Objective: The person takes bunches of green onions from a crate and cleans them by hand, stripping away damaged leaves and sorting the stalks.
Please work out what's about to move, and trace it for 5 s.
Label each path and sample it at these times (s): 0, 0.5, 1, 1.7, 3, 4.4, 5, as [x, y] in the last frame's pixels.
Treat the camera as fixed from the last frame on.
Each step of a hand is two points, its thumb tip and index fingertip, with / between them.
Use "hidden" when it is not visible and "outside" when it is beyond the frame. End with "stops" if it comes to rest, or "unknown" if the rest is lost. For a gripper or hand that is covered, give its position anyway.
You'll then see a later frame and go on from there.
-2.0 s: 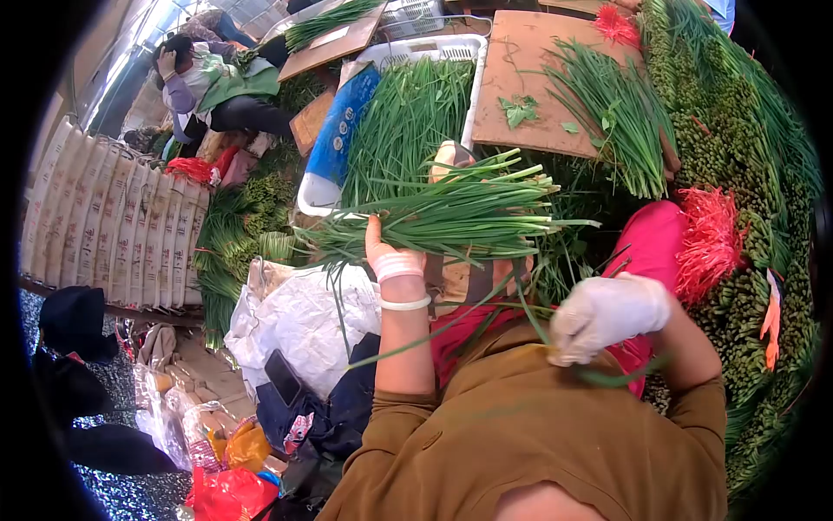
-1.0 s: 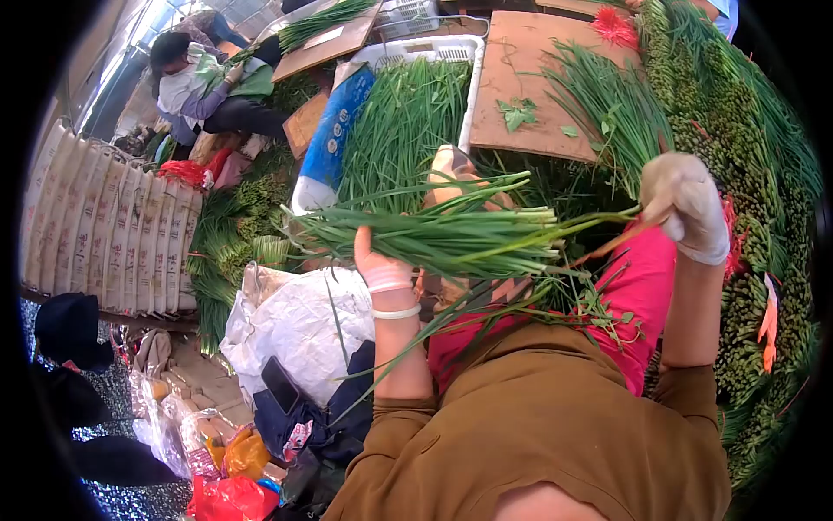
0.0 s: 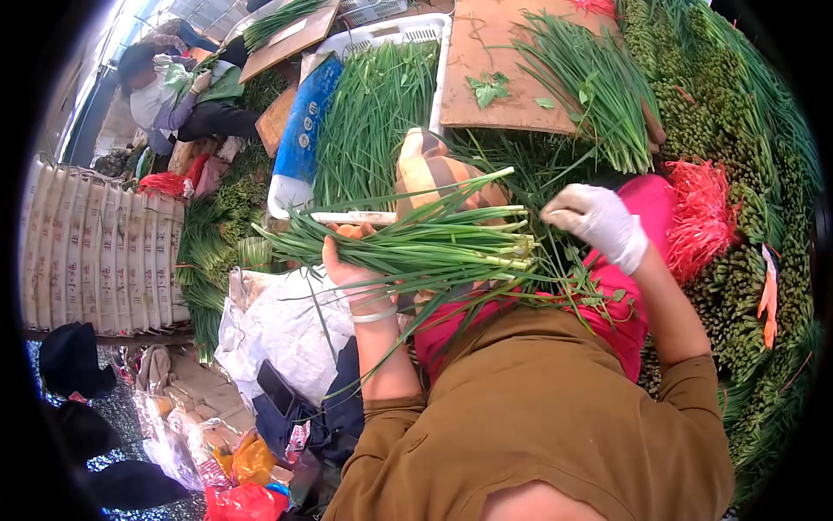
bunch of green onions: [410, 244] [412, 247] [407, 247] [417, 257] [403, 245] [405, 248] [386, 259]
left hand: [326, 238]/[334, 223] [324, 239]/[331, 226] [321, 238]/[325, 225] [325, 238]/[333, 226] [312, 264]/[322, 246] [316, 264]/[329, 251] [313, 270]/[323, 249]
right hand: [553, 220]/[552, 214] [535, 240]/[512, 232] [560, 166]/[556, 168] [505, 170]/[497, 175] [510, 247]/[513, 244] [522, 239]/[537, 231] [431, 276]/[457, 251]

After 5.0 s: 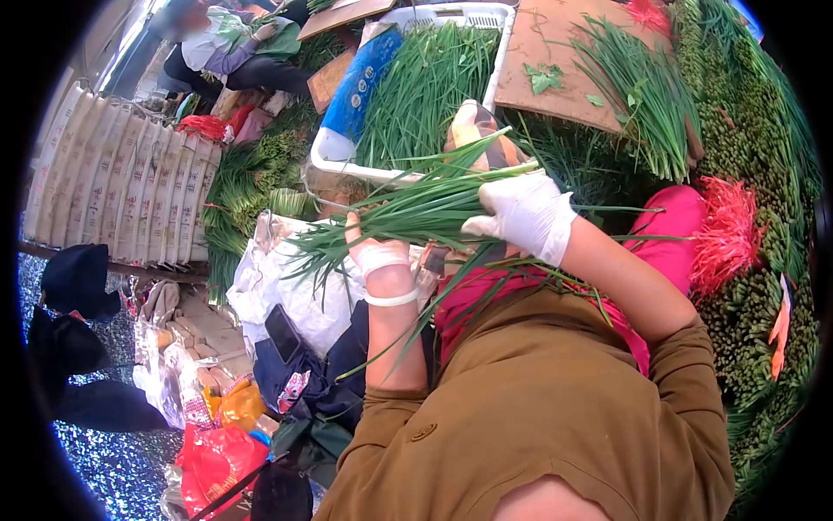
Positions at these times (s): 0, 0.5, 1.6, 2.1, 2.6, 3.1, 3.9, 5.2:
bunch of green onions: [427, 208] [445, 210] [451, 215] [452, 215] [453, 221] [449, 226] [426, 267] [479, 251]
left hand: [350, 211]/[364, 193] [357, 208]/[374, 190] [362, 220]/[375, 212] [364, 220]/[378, 216] [366, 227]/[382, 219] [364, 234]/[371, 225] [308, 277]/[329, 253] [512, 261]/[503, 208]
right hand: [471, 227]/[499, 209] [582, 262]/[581, 262] [677, 107]/[662, 133] [525, 217]/[532, 212] [602, 192]/[601, 202] [526, 223]/[531, 223] [457, 265]/[449, 229] [716, 116]/[699, 94]

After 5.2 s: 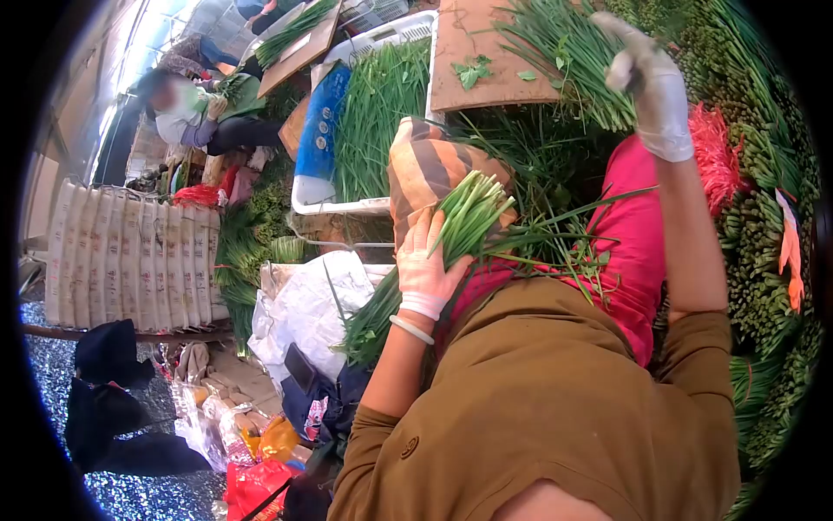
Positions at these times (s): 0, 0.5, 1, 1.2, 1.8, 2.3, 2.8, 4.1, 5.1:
bunch of green onions: [429, 258] [436, 256] [435, 238] [426, 243] [426, 241] [431, 247] [430, 250] [429, 254] [414, 260]
left hand: [467, 259]/[439, 212] [469, 285]/[421, 227] [420, 248]/[412, 227] [399, 237]/[399, 222] [445, 255]/[398, 213] [403, 233]/[385, 209] [410, 239]/[389, 216] [352, 244]/[344, 234] [461, 259]/[426, 205]
right hand: [616, 39]/[595, 25] [476, 205]/[474, 197] [494, 175]/[486, 152] [459, 194]/[457, 183] [469, 192]/[460, 186] [465, 167]/[464, 157] [472, 192]/[475, 176] [494, 117]/[481, 111] [519, 161]/[504, 173]

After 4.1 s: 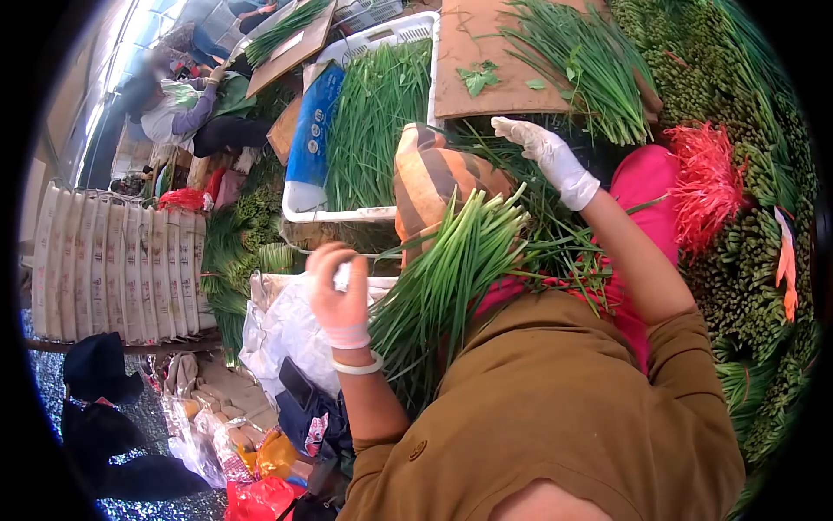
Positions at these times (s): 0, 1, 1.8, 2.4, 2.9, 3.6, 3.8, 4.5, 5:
bunch of green onions: [445, 274] [428, 279] [440, 190] outside outside outside outside outside [666, 13]
single green onion stalk: hidden hidden hidden hidden [565, 138] [531, 164] [484, 130] [532, 139] [584, 153]
left hand: [362, 263]/[354, 252] [474, 276]/[441, 221] [450, 248]/[406, 211] [387, 227]/[364, 185] [553, 144]/[499, 99] [461, 121]/[468, 123] [401, 115]/[406, 111] outside [581, 157]/[585, 189]
right hand: [514, 130]/[497, 122] [534, 175]/[514, 185] [419, 119]/[412, 101] unknown

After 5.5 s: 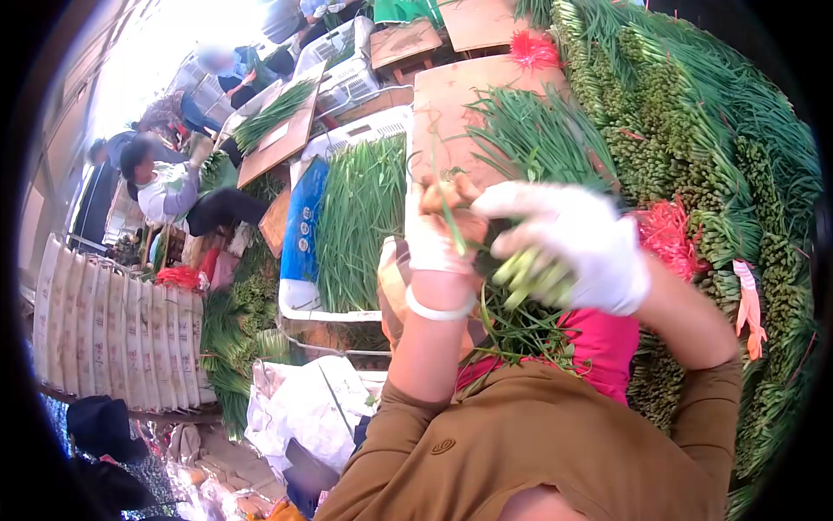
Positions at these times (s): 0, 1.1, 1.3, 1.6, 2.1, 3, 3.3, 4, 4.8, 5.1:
bunch of green onions: [531, 271] [728, 97] [692, 57] [590, 119] [574, 115] stops
bunch of green onions: [544, 146] [549, 126] [517, 129] [490, 128] [484, 148] [440, 237] [418, 203] [406, 214] [457, 104] [420, 69]
broad green weed leaf: hidden hidden [493, 107] [493, 107] [493, 107] [493, 107] [488, 102] [470, 146] hidden hidden
left hand: [419, 180]/[435, 181] [559, 201]/[568, 185] [522, 201]/[532, 183] [518, 202]/[528, 173] [477, 209]/[478, 211] [472, 268]/[486, 262] [458, 266]/[476, 254] [455, 258]/[469, 248] [434, 224]/[401, 173] [469, 154]/[435, 133]
right hand: [527, 265]/[507, 233] [756, 114]/[755, 102] [655, 56]/[645, 40] [579, 177]/[562, 171] [542, 164]/[546, 151] [480, 259]/[480, 243] [486, 112]/[486, 110] [469, 134]/[464, 135] [454, 142]/[451, 118] [419, 115]/[415, 86]

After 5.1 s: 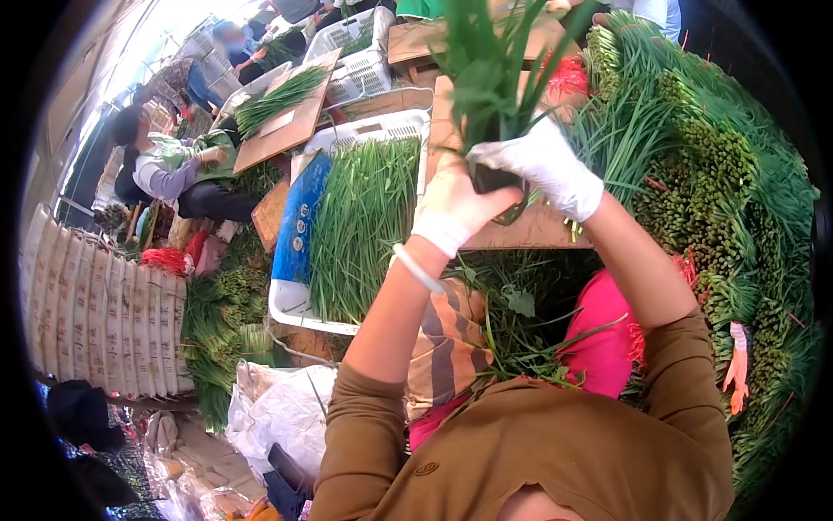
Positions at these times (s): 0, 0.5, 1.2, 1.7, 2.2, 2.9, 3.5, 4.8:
bunch of green onions: [495, 104] [514, 257] [474, 297] [416, 320] [448, 313] [422, 317] [416, 320] [438, 343]
left hand: [510, 197]/[472, 162] [509, 327]/[503, 291] [450, 366]/[454, 319] [403, 377]/[395, 335] [441, 368]/[419, 326] [424, 373]/[396, 333] [428, 372]/[403, 338] [425, 382]/[443, 372]
right hand: [473, 151]/[470, 114] [499, 265]/[485, 235] [587, 249]/[581, 207] [600, 228]/[587, 233] [471, 350]/[476, 339] [537, 289]/[539, 292] [541, 291]/[543, 304] [495, 306]/[502, 311]

